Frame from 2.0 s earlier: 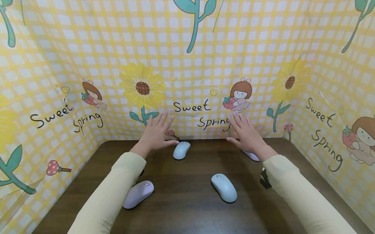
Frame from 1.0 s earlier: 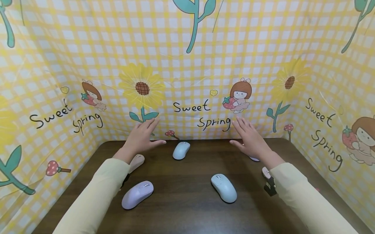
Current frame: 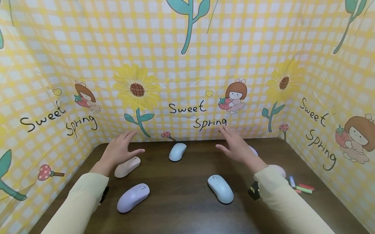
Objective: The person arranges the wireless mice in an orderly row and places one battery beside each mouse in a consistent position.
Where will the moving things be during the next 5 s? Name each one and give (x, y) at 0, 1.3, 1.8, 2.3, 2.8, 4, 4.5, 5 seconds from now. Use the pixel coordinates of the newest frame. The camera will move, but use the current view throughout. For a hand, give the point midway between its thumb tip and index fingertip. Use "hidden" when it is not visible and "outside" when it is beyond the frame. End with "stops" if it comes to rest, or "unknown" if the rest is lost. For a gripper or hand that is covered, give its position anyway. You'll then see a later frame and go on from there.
pale pink wireless mouse: (127, 167) (127, 167) (127, 167) (128, 166) (127, 166) (127, 164) (131, 162) (139, 155)
left hand: (136, 140) (119, 158) (119, 163) (121, 168) (120, 169) (120, 170) (124, 167) (133, 160)
right hand: (211, 136) (183, 141) (179, 145) (176, 148) (171, 149) (172, 152) stops

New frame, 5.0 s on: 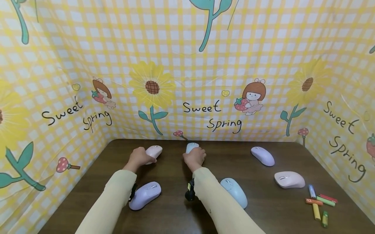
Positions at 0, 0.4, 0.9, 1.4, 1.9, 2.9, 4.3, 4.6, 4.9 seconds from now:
pale pink wireless mouse: (152, 153) (157, 153) (162, 153) (164, 153) stops
light blue wireless mouse: (192, 150) (192, 150) (192, 150) (192, 150) (191, 150) (208, 146) (212, 154) stops
left hand: (146, 158) (150, 156) (156, 155) stops
right hand: (184, 152) (185, 152) (185, 152) (184, 151) (185, 152) (200, 149) (204, 158) stops

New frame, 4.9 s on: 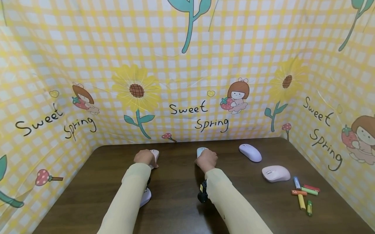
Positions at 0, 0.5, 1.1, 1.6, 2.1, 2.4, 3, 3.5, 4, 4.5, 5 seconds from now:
right hand: (193, 159) (192, 158) (198, 152) (216, 148) (231, 148) (239, 148) (244, 153) (245, 154) (245, 155) stops

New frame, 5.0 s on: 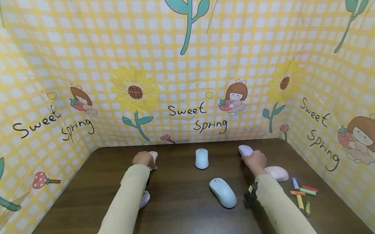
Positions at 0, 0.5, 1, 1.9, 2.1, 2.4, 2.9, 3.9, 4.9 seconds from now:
lavender wireless mouse: (145, 198) (145, 198) (145, 198) (145, 198) (145, 198) (145, 198) (145, 198) (145, 198) (136, 206)
left hand: (146, 163) (145, 163) (145, 163) (146, 163) (146, 162) (145, 161) (143, 161) (132, 187) (125, 205)

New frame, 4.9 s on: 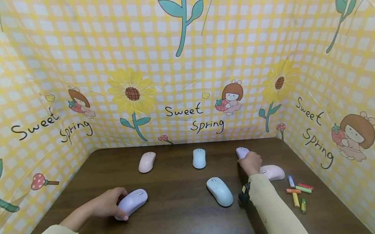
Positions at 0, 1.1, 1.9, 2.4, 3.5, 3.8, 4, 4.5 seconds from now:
lavender wireless mouse: (131, 203) (132, 204) (135, 199) (136, 194) (143, 187) stops
left hand: (123, 205) (122, 208) (126, 204) (126, 199) (134, 194) stops

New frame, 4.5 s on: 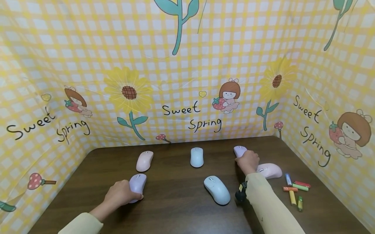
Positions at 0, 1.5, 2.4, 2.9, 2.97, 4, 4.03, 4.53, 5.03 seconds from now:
right hand: (235, 157) (234, 156) (226, 161) (219, 172) (217, 174) (212, 193) stops

